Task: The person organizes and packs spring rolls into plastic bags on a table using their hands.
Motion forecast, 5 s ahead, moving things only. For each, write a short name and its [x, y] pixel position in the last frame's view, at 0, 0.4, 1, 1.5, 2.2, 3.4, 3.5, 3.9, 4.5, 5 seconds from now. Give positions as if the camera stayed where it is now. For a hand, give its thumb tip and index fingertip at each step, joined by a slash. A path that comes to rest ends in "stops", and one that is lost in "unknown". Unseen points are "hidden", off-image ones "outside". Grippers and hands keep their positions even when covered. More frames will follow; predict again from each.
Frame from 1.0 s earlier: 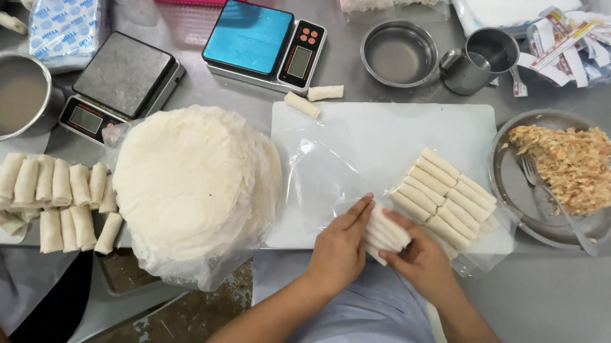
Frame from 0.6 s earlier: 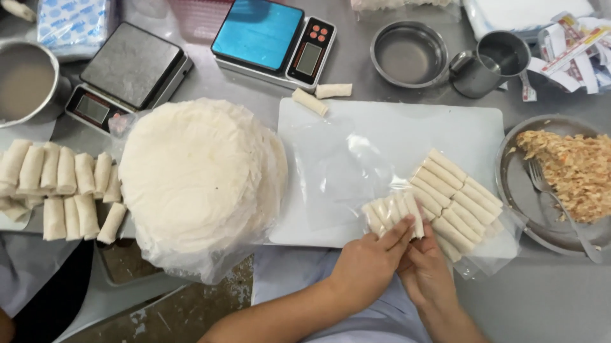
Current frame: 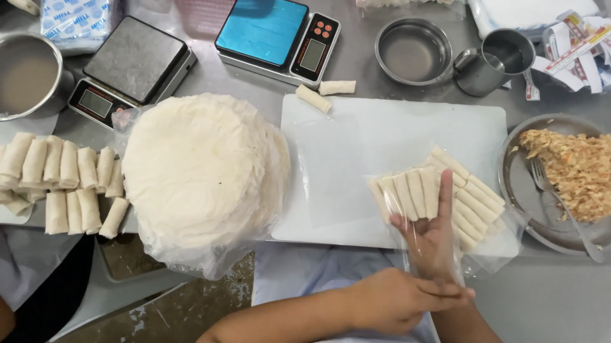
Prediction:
clear plastic bag partly filled with spring rolls: [411, 205] [344, 243] [169, 242] [301, 230] [346, 239] [329, 190] [329, 190] [329, 190] [329, 190] [329, 177]
full plastic packs of spring rolls: [465, 203] [465, 203] [465, 203] [465, 203] [465, 203] [456, 185] [442, 149] [349, 97] stops
single spring roll: [337, 88] [337, 88] [337, 99] [358, 204] [352, 215] [338, 168] [338, 168] [338, 168] [338, 168] [345, 169]
single spring roll: [313, 99] [313, 99] [313, 99] [313, 99] [313, 99] [305, 123] [298, 140] [305, 183] [310, 213] [403, 198]
left hand: [413, 308]/[463, 298] [327, 227]/[348, 206] [117, 261]/[132, 220] [270, 214]/[300, 188] [315, 209]/[361, 205] [307, 111]/[311, 108] [301, 127]/[311, 121] [313, 190]/[312, 168] [310, 203]/[321, 182] [341, 190]/[335, 158]
right hand: [395, 217]/[447, 174] [382, 251]/[354, 213] [338, 113]/[337, 101] [378, 213]/[362, 194] [379, 230]/[376, 214] [461, 188]/[462, 165] [451, 150]/[446, 131] [365, 100]/[383, 93] [349, 216]/[351, 201] [411, 203]/[399, 178]

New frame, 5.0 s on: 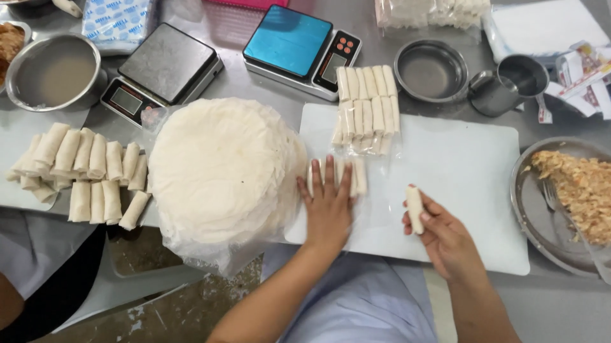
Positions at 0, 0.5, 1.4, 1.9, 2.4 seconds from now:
clear plastic bag partly filled with spring rolls: [344, 183] [352, 190] [345, 195] [338, 172] [338, 172]
single spring roll: [415, 209] [397, 270] [339, 231] hidden hidden
left hand: [354, 197]/[351, 165] [356, 251]/[356, 251] [249, 203]/[242, 192] [244, 208]/[239, 205] [233, 209]/[235, 205]
right hand: [423, 214]/[413, 189] [408, 274]/[394, 256] [362, 238]/[364, 208] [279, 203]/[270, 193] [263, 189]/[265, 184]

